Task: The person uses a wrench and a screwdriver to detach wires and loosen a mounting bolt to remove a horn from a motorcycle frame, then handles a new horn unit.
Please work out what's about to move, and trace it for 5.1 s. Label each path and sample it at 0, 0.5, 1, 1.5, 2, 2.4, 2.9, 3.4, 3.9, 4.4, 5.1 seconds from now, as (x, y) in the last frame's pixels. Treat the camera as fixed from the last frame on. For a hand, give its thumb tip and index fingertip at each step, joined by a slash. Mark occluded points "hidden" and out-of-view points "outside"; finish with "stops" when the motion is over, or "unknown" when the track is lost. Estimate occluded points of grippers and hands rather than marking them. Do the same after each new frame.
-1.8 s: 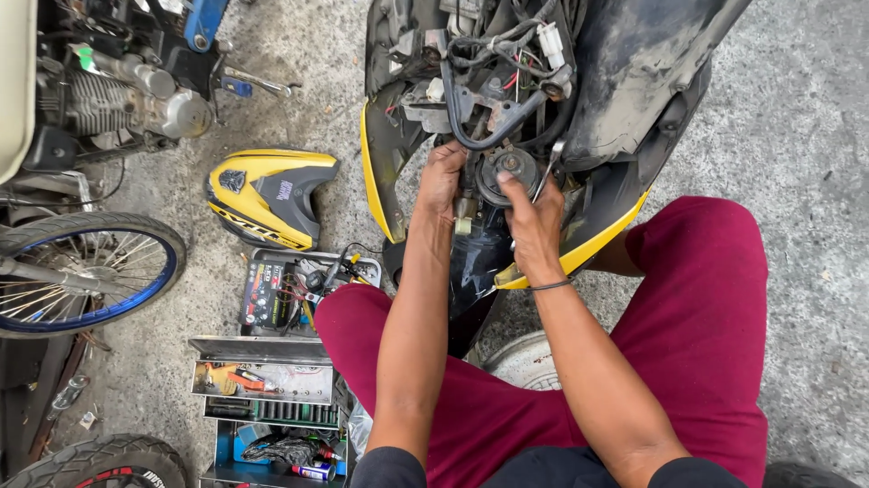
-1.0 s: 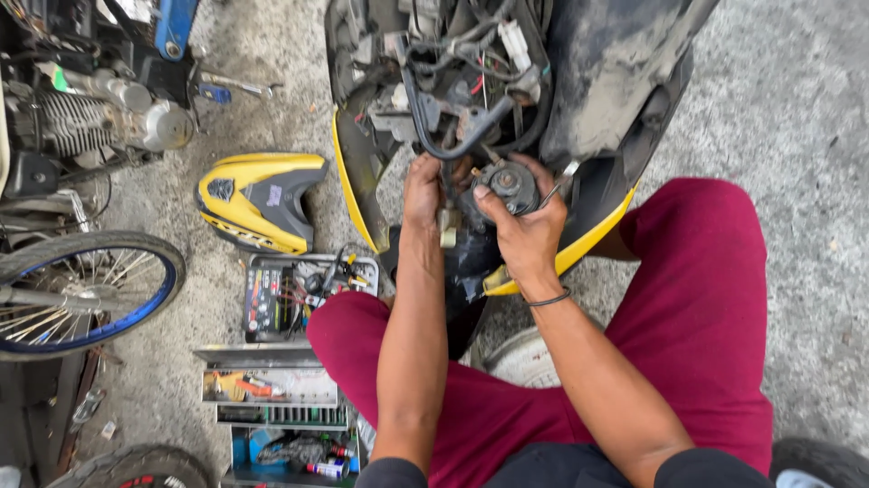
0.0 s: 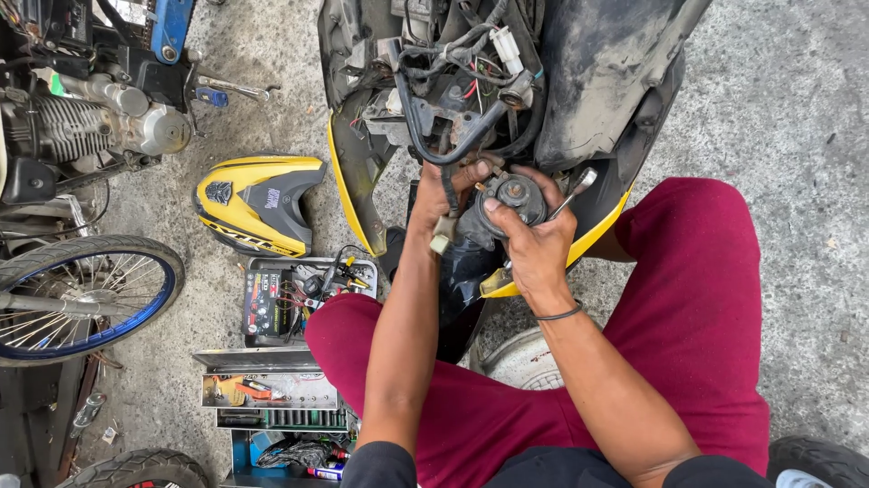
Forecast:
round grey motorcycle horn: (512, 201) (518, 200) (515, 209) (516, 214) (522, 207) (528, 235) (643, 337) (641, 320) (638, 321) (622, 334) (527, 372)
silver ratchet wrench: (568, 199) (579, 199) (577, 208) (580, 212) (590, 205) (603, 235) (681, 295) (671, 288) (670, 290) (663, 303) (541, 340)
left hand: (496, 165)/(494, 139) (486, 178)/(494, 140) (499, 158)/(507, 163) (486, 169)/(496, 158) (492, 159)/(500, 164) (487, 155)/(485, 178) (495, 174)/(487, 191) (515, 178)/(530, 177) (517, 177)/(531, 167) (524, 257)/(534, 238) (494, 402)/(486, 392)
right hand: (480, 205)/(512, 168) (493, 203)/(524, 173) (493, 201)/(523, 174) (495, 204)/(526, 176) (501, 202)/(530, 176) (503, 234)/(533, 191) (657, 345)/(618, 298) (660, 320)/(620, 290) (654, 321)/(617, 275) (627, 353)/(601, 294) (520, 406)/(503, 345)

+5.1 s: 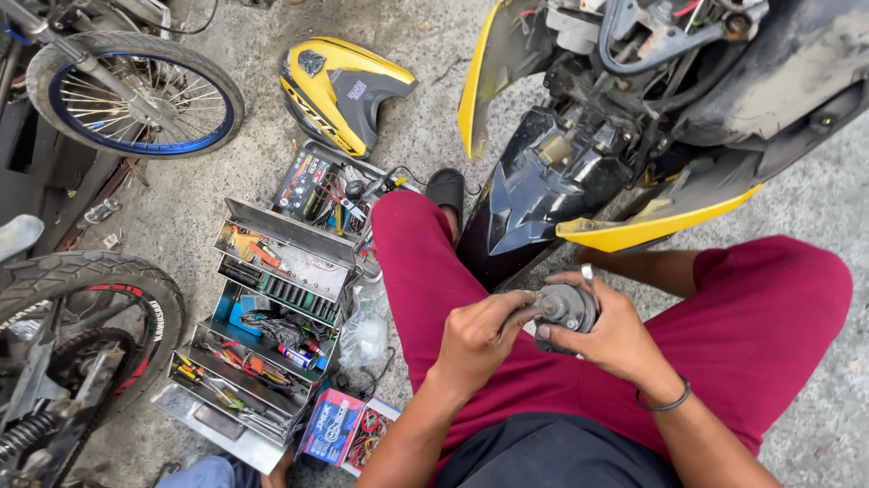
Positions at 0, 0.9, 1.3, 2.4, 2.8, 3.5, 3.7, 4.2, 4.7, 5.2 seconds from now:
round grey motorcycle horn: (563, 312) (547, 308) (539, 294) (541, 294) (548, 295) stops
silver ratchet wrench: (591, 289) (576, 288) (555, 291) (551, 296) (567, 287) stops
left hand: (538, 312)/(534, 300) (535, 314)/(534, 295) (516, 289)/(514, 284) (519, 290)/(520, 278) (518, 295)/(528, 283) (526, 300)/(530, 293) (526, 302)/(527, 289) (524, 306)/(528, 293) (526, 294)/(536, 296) (532, 304)/(536, 285)
right hand: (543, 337)/(551, 281) (534, 331)/(540, 285) (528, 315)/(539, 267) (529, 314)/(541, 264) (530, 322)/(547, 269) (528, 328)/(545, 276) stops

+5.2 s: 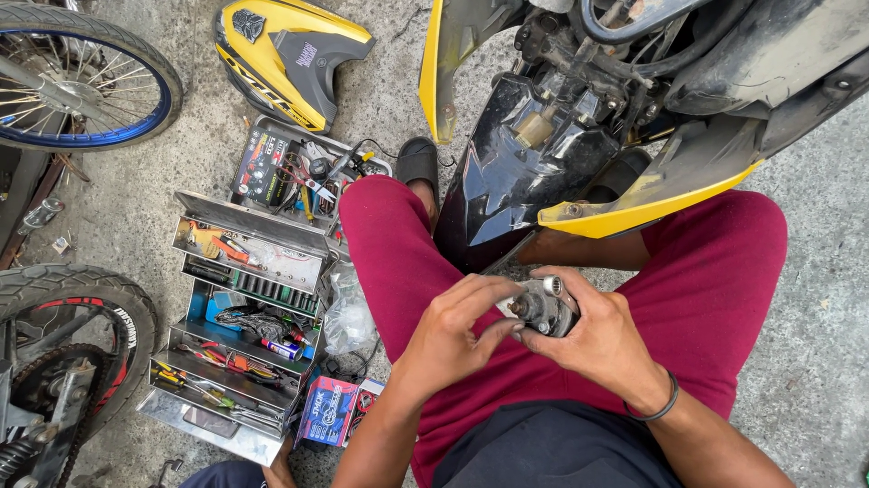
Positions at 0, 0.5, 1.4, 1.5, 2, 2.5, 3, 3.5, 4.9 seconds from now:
round grey motorcycle horn: (543, 308) (531, 305) (367, 267) (342, 249) hidden hidden hidden hidden hidden
silver ratchet wrench: (558, 293) (552, 293) (409, 282) (396, 284) (559, 316) (590, 225) (724, 97) (747, 135) outside
thin black wire: hidden hidden hidden hidden hidden hidden hidden (728, 95) (813, 45)
left hand: (523, 318)/(526, 298) (507, 320)/(491, 299) (365, 293)/(366, 235) (325, 262)/(350, 225) (380, 199)/(351, 184) (330, 164)/(330, 171) (609, 145)/(615, 133) (665, 89)/(676, 96) (671, 74)/(652, 75)
right hand: (525, 336)/(534, 277) (515, 330)/(526, 275) (399, 333)/(380, 228) (385, 330)/(375, 220) (558, 318)/(553, 316) (550, 220)/(536, 244) (663, 94)/(667, 100) (724, 98)/(721, 125) outside

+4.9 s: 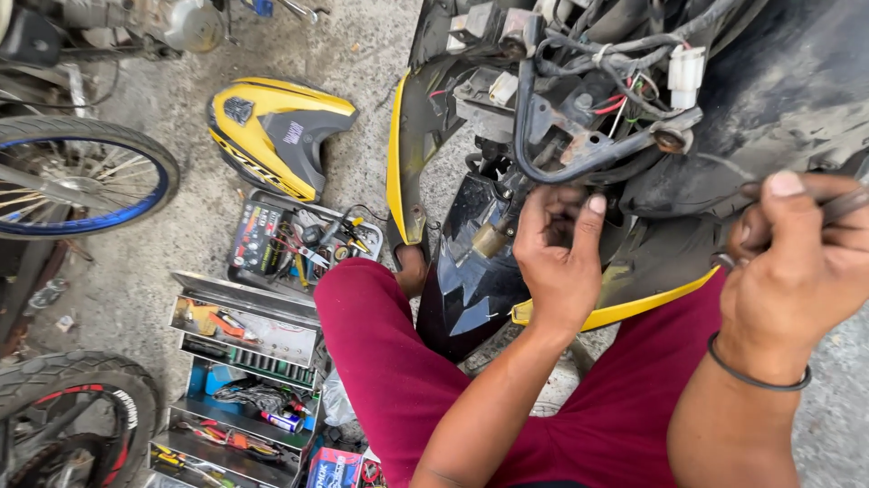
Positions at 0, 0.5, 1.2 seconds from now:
silver ratchet wrench: (828, 213) (819, 199) (731, 256)
thin black wire: (726, 164) (717, 176) (650, 202)
left hand: (595, 198)/(580, 196) (594, 167)/(579, 156) (612, 229)/(616, 208)
right hand: (783, 183)/(783, 201) (772, 192)/(752, 213) (685, 240)/(675, 249)

